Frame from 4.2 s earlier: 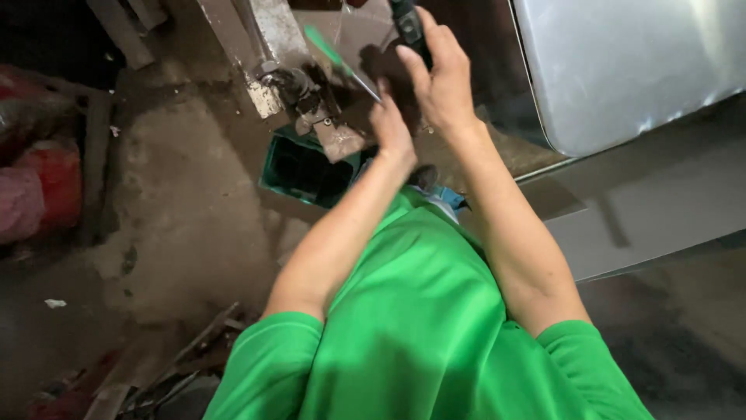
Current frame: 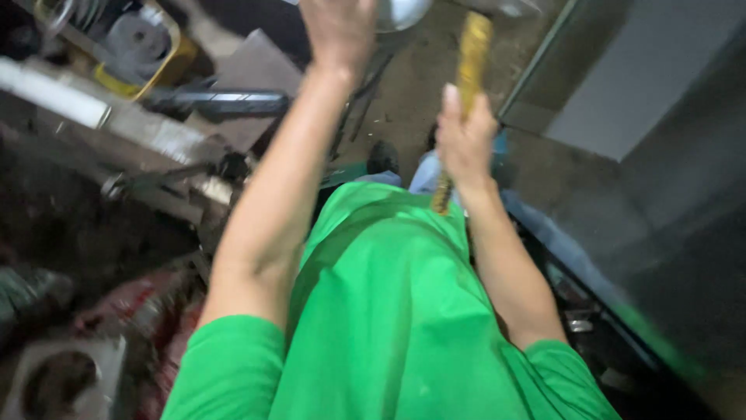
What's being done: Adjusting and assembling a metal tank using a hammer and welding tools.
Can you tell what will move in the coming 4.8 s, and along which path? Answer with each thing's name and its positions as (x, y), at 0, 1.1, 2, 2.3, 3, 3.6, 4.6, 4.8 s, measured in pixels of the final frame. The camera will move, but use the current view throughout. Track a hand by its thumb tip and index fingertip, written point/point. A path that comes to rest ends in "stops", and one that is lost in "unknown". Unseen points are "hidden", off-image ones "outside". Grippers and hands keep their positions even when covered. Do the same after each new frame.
yellow-handled hammer: (469, 84) (526, 102) (404, 73) (144, 168) (166, 203) (195, 179) (246, 185) (246, 185)
right hand: (449, 92)/(451, 110) (483, 117)/(485, 117) (424, 97)/(428, 95) (284, 120)/(282, 114) (273, 72)/(275, 72) (350, 116)/(349, 109) (376, 112)/(372, 96) (380, 121)/(377, 104)

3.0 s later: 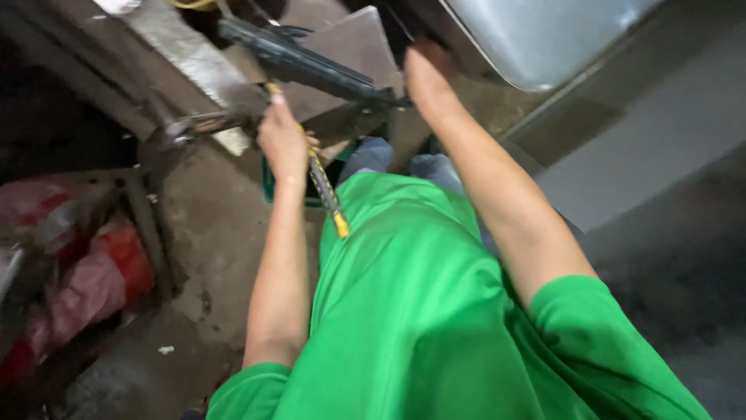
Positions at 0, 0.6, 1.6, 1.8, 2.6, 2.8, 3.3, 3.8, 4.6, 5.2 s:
yellow-handled hammer: (291, 134) (364, 148) (464, 218) (464, 218) (464, 218) (464, 218) (464, 218) (464, 218) hidden hidden
green-handled screwdriver: hidden (541, 251) (539, 256) (532, 258) (537, 251) (537, 233) (552, 216) (552, 202) (524, 195) (537, 208)
black welding electrode holder with rod: (297, 61) (297, 61) (297, 61) (297, 61) (297, 61) (297, 61) (342, 50) (387, 145) (624, 252) (560, 265)
left hand: (278, 96)/(296, 107) (348, 118)/(336, 122) (577, 151)/(557, 173) (578, 159)/(557, 179) (576, 152)/(559, 175) (584, 134)/(569, 166) (586, 111)/(576, 145) (573, 104)/(568, 132) (552, 121)/(551, 135) (564, 120)/(561, 143)
right hand: (420, 53)/(420, 54) (530, 186)/(537, 182) (577, 213)/(589, 204) (569, 219)/(587, 211) (560, 217)/(592, 211) (537, 228)/(564, 220) (410, 114)/(424, 94) (472, 209)/(478, 185) (645, 297)/(639, 297) (642, 326)/(625, 319)

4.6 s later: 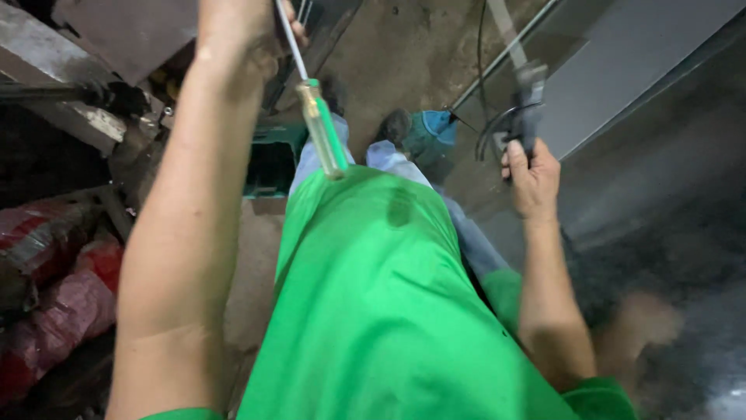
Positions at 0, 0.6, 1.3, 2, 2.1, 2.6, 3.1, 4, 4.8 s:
green-handled screwdriver: (305, 82) (313, 88) (321, 99) (322, 98) (321, 98) (321, 100) (321, 99) (321, 99) (340, 104)
black welding electrode holder with rod: (525, 126) (466, 160) (458, 163) (460, 163) (462, 162) (462, 164) (458, 163) (462, 158) (486, 121)
left hand: outside outside outside/(289, 2) outside/(292, 1) outside/(291, 1) outside/(292, 5) outside/(290, 3) outside outside/(304, 2)
right hand: (499, 150)/(502, 155) (459, 173)/(455, 176) (453, 174)/(448, 176) (455, 174)/(448, 178) (456, 175)/(449, 179) (454, 176)/(448, 179) (455, 177)/(450, 178) (451, 175)/(450, 181) (470, 139)/(461, 136)

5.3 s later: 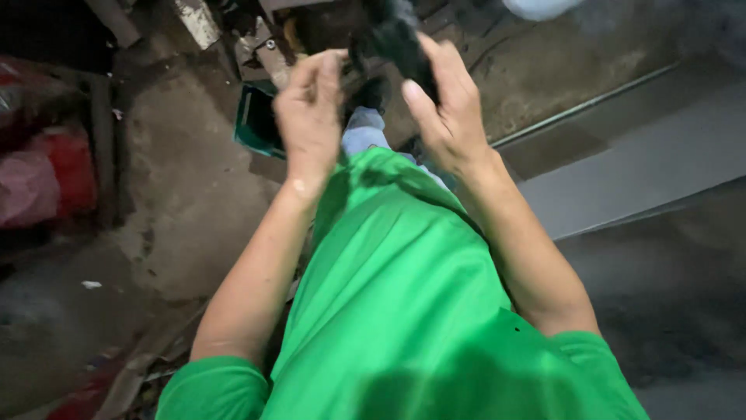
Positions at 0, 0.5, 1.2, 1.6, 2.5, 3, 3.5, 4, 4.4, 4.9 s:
yellow-handled hammer: (320, 36) (295, 12) (277, 25) (287, 37) (348, 48) (622, 173) (606, 174) (594, 176) (599, 177) (611, 200)
green-handled screwdriver: (365, 132) (300, 129) hidden hidden hidden hidden (496, 136) (507, 117) (502, 128) (503, 120)
black welding electrode holder with rod: (402, 41) outside outside outside (472, 18) stops
left hand: (334, 67)/(348, 72) (333, 65)/(317, 71) (299, 58)/(290, 88) (315, 93)/(315, 102) (370, 139)/(354, 129) (575, 66)/(540, 87) (593, 64)/(555, 87) (603, 70)/(561, 89) (605, 79)/(552, 93) (601, 77)/(551, 90)
right hand: (408, 81)/(416, 35) (335, 1)/outside (327, 1)/outside outside (375, 66)/(371, 33) (606, 164)/(599, 169) (597, 160)/(590, 166) (591, 170)/(576, 181) (620, 170)/(594, 180) (632, 178)/(601, 183)

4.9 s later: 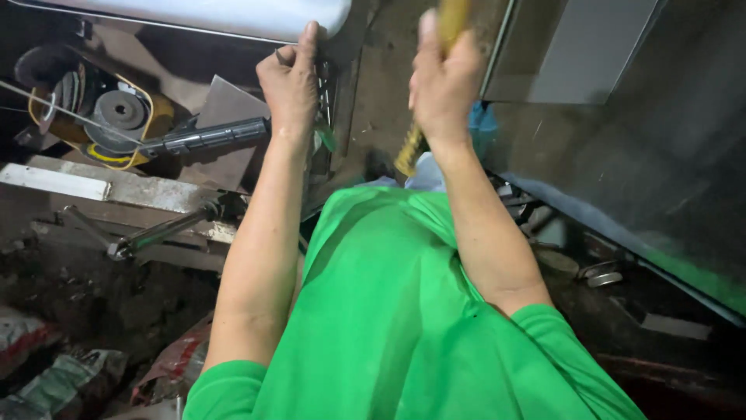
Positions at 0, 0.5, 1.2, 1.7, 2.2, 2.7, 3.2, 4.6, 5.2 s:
yellow-handled hammer: (443, 52) (400, 66) (420, 53) (410, 10) outside outside outside outside outside
green-handled screwdriver: (318, 123) (317, 124) (312, 122) (374, 3) outside outside outside hidden outside
left hand: (313, 32)/(315, 72) (308, 27)/(309, 73) (304, 34)/(312, 73) outside outside outside outside outside outside
right hand: (418, 30)/(422, 54) (395, 51)/(409, 68) (400, 57)/(415, 70) (452, 14)/(437, 32) outside outside outside outside outside

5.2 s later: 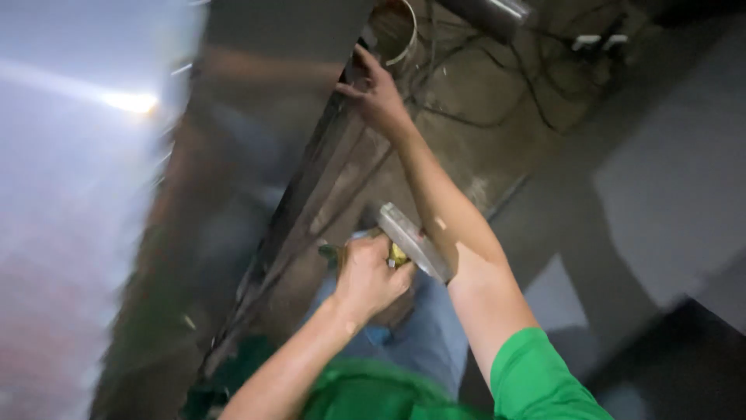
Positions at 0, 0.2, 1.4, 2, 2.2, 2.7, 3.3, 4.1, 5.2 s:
yellow-handled hammer: (402, 251) (400, 274) (416, 292) (446, 315) (416, 294) (400, 281) (403, 282) (399, 283) (418, 292)
green-handled screwdriver: (335, 253) (328, 256) hidden (294, 288) (302, 277) (306, 266) (306, 266) hidden hidden
left hand: (416, 257)/(404, 249) (411, 284)/(413, 265) (285, 257)/(255, 263) (353, 227)/(322, 241) (357, 220)/(332, 234) (356, 211)/(346, 222) (354, 211)/(357, 220) (373, 225)/(348, 241) (414, 252)/(412, 274)
right hand: (338, 87)/(345, 46) (412, 138)/(414, 132) (395, 303)/(394, 304) (421, 308)/(403, 312) (408, 292)/(394, 302) (392, 288)/(379, 297) (387, 287)/(377, 295) (389, 280)/(386, 283) (378, 292)/(399, 291)

